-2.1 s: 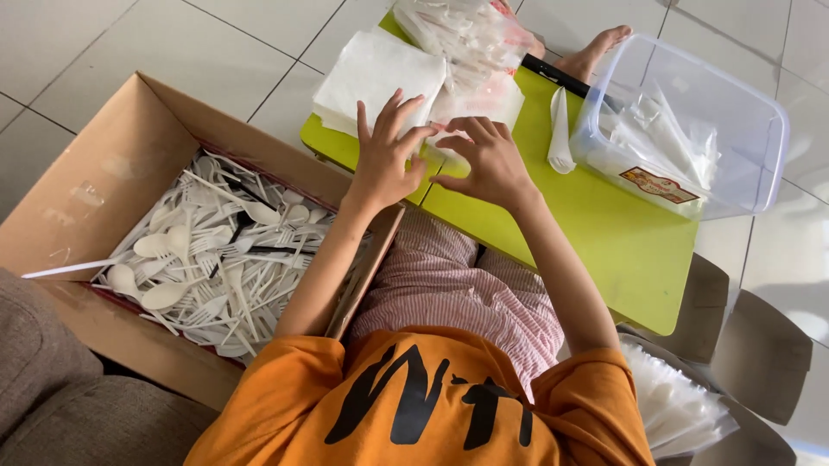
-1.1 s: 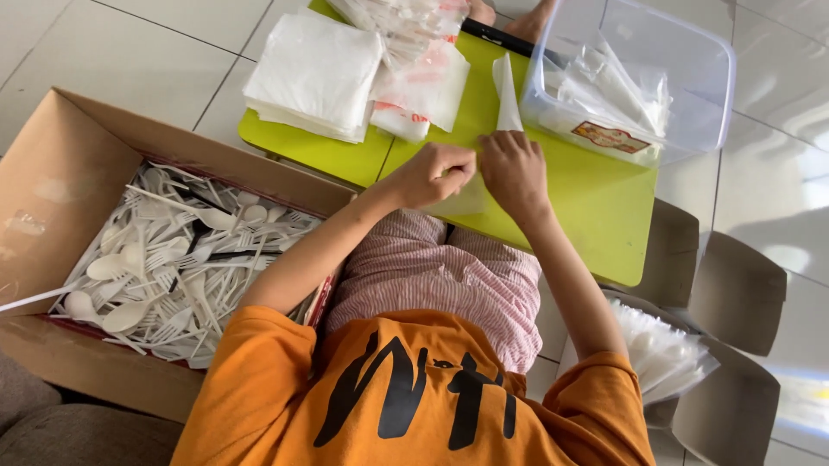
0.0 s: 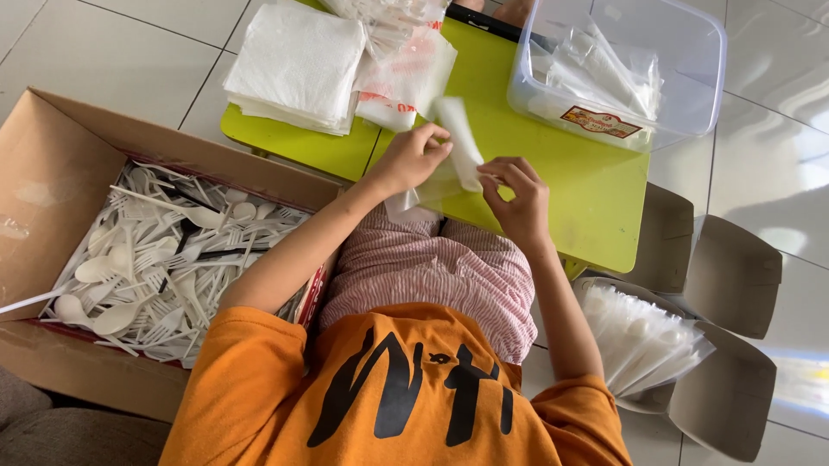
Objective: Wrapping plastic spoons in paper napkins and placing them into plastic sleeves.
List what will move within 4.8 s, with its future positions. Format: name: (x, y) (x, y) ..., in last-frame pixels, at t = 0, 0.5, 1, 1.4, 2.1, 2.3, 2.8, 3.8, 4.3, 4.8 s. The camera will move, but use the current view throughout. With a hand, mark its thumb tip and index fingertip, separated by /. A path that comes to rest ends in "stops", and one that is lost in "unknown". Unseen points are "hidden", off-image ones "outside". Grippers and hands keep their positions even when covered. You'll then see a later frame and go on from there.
napkin-wrapped plastic cutlery: (460, 142) (455, 149) (461, 136) (463, 142) (464, 140) (466, 137) (480, 138) (480, 133) (484, 149) (485, 158)
clear plastic sleeve: (414, 198) (407, 220) stops
left hand: (453, 149)/(450, 140) (447, 121)/(454, 131) (449, 122)/(459, 122) (457, 143)/(467, 123) (438, 121)/(452, 132) (435, 104)/(458, 118) (448, 128)/(443, 128) (447, 122)/(441, 128) (451, 131)/(450, 109) (449, 128)/(455, 137)
right hand: (481, 177)/(477, 168) (485, 197)/(476, 188) (514, 175)/(525, 159) (521, 178)/(533, 160) (521, 167)/(530, 158) (519, 160)/(534, 149) (546, 161)/(553, 150) (548, 163)/(545, 148) (539, 170)/(540, 154) (543, 176)/(544, 168)

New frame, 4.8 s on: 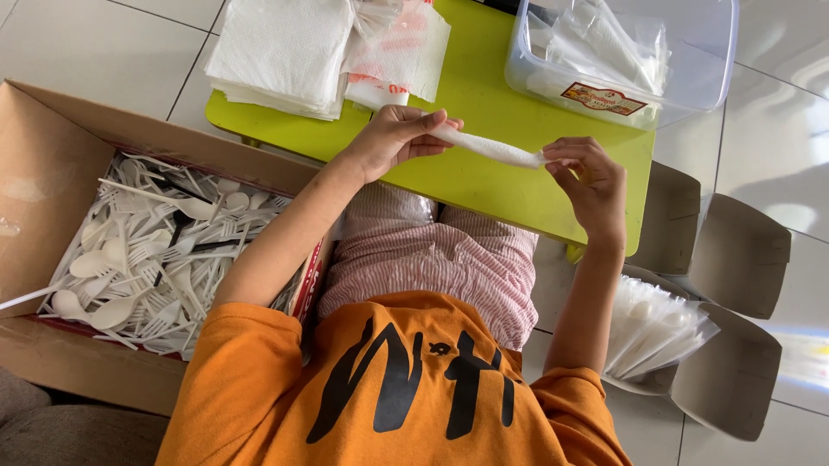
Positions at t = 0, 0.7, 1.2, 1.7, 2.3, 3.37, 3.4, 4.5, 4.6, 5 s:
napkin-wrapped plastic cutlery: (483, 145) (515, 168) (515, 132) (531, 137) (540, 148) (545, 147) (545, 147) (543, 137) (542, 138) (537, 123)
left hand: (445, 114)/(452, 123) (451, 169)/(461, 165) (451, 166)/(466, 149) (464, 169)/(472, 157) (464, 170)/(465, 164) (468, 170)/(464, 169) (467, 169)/(462, 170) (463, 151)/(468, 155) (461, 150)/(467, 155) (456, 139)/(464, 128)
right hand: (544, 162)/(546, 154) (578, 163)/(572, 159) (593, 164)/(618, 152) (491, 167)/(500, 155) (484, 169)/(514, 155) (490, 165)/(520, 155) (490, 165)/(520, 155) (498, 157)/(516, 147) (498, 156)/(516, 147) (487, 149)/(487, 128)

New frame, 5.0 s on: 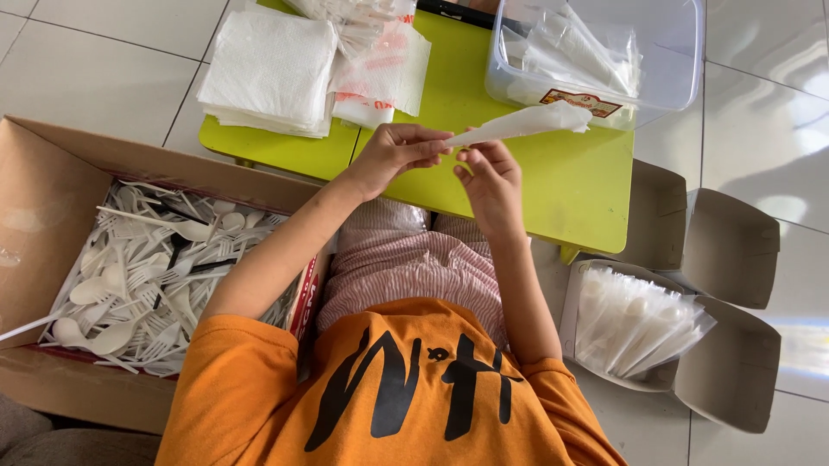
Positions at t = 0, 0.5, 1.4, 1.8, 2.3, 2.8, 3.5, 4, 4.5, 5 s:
napkin-wrapped plastic cutlery: (518, 126) (514, 157) (525, 158) (524, 156) (525, 156) (536, 157) (526, 164) (544, 176) (540, 181) (544, 188)
clear plastic sleeve: (387, 221) (387, 221) (387, 221) (411, 225) (440, 229) (470, 233) (457, 178) (472, 171) (455, 149) (459, 154)
left hand: (441, 145)/(449, 135) (448, 151)/(455, 138) (371, 230)/(368, 232) (383, 242)/(379, 243) (392, 260)/(386, 259) (452, 220)/(446, 206) (476, 172)/(484, 135) (464, 136)/(464, 137) (436, 99)/(440, 92) (445, 109)/(440, 109)
right hand: (472, 153)/(471, 134) (459, 149)/(460, 139) (475, 160)/(478, 154) (473, 160)/(476, 155) (473, 161)/(477, 155) (489, 158)/(492, 154) (485, 182)/(486, 178) (504, 204)/(505, 197) (493, 216)/(490, 203) (497, 225)/(494, 209)

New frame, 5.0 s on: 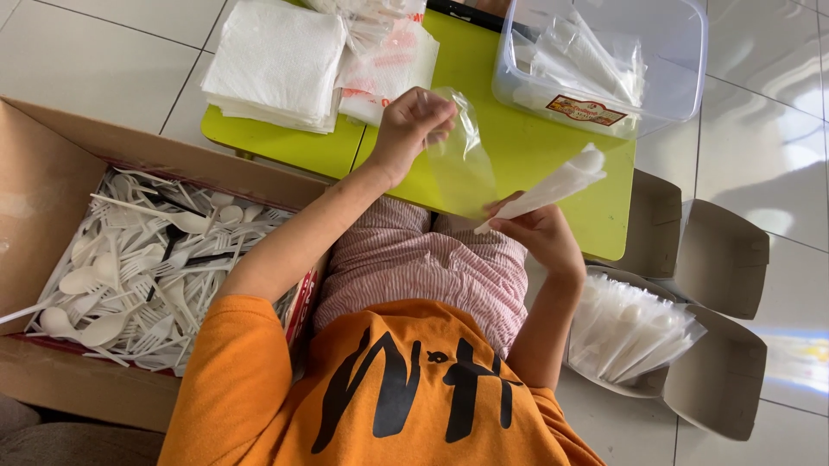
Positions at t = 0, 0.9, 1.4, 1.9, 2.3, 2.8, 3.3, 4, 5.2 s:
napkin-wrapped plastic cutlery: (544, 192) (572, 169) (566, 171) (573, 174) (584, 187) (575, 184) (563, 186) (564, 165) (569, 177)
clear plastic sleeve: (461, 155) (438, 212) (433, 214) (435, 216) (446, 214) (444, 220) (445, 210) (429, 210) (435, 210)
left hand: (449, 110)/(444, 110) (480, 180)/(479, 173) (481, 179)/(479, 166) (483, 183)/(485, 173) (481, 170)/(489, 171) (478, 175)/(479, 172) (487, 179)/(486, 145) (480, 180)/(474, 172) (481, 184)/(477, 180)
right hand: (496, 227)/(493, 211) (505, 169)/(512, 164) (501, 180)/(509, 173) (505, 180)/(511, 172) (514, 176)/(520, 170) (509, 173)/(514, 168) (493, 178)/(502, 172) (494, 180)/(501, 174) (502, 169)/(506, 166)

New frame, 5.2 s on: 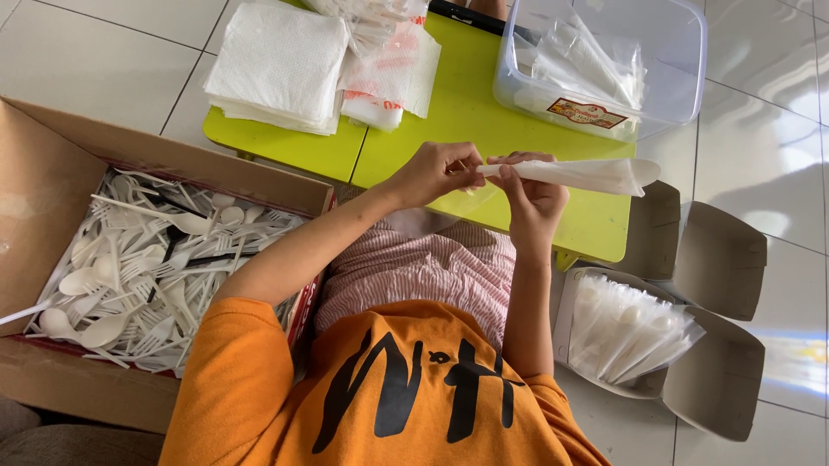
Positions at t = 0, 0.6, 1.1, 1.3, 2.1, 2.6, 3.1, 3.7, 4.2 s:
napkin-wrapped plastic cutlery: (571, 173) (580, 170) (558, 170) (552, 152) (529, 132) (509, 149) (453, 176) (470, 140) hidden
clear plastic sleeve: (437, 207) (439, 207) (437, 205) (437, 203) (442, 199) (444, 194) (443, 193) (482, 147) hidden
left hand: (482, 181)/(479, 177) (486, 182)/(481, 174) (485, 181)/(482, 170) (486, 180)/(485, 166) (483, 168)/(490, 150) (481, 170)/(500, 137) (482, 168)/(487, 139) (475, 84)/(477, 79) unknown
right hand: (504, 166)/(508, 163) (515, 168)/(522, 164) (484, 177)/(491, 170) (485, 177)/(488, 169) (512, 148)/(511, 142) (566, 142)/(587, 117) (499, 157)/(497, 139) (494, 167)/(495, 157) (675, 58)/(676, 27)

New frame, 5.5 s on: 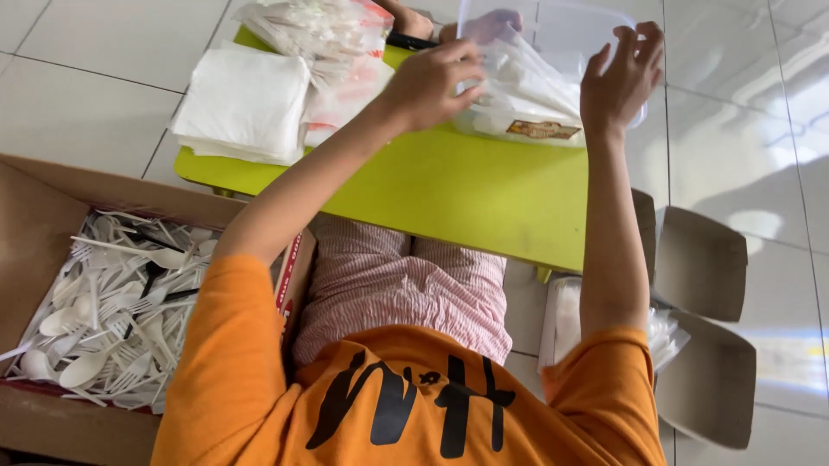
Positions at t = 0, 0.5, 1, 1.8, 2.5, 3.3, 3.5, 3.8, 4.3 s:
white plastic spoon: (140, 252) (140, 252) (140, 252) (52, 215) (53, 251) stops
bunch of white plastic forks: hidden hidden hidden hidden (65, 263) (57, 249) (55, 245) (16, 250) hidden
left hand: (477, 83)/(477, 72) (96, 177)/(90, 172) (128, 269)/(105, 267) (98, 262)/(94, 257) (51, 285)/(53, 271) (34, 270)/(31, 260) (34, 268)/(32, 259) (9, 279)/(2, 275) (115, 255)/(102, 268)
right hand: (608, 47)/(615, 31) (306, 117)/(274, 103) (199, 271)/(173, 249) (135, 212)/(133, 219) (177, 243)/(174, 237) (136, 259)/(121, 252) (151, 252)/(146, 251) (140, 225)/(133, 219) (161, 220)/(154, 218)

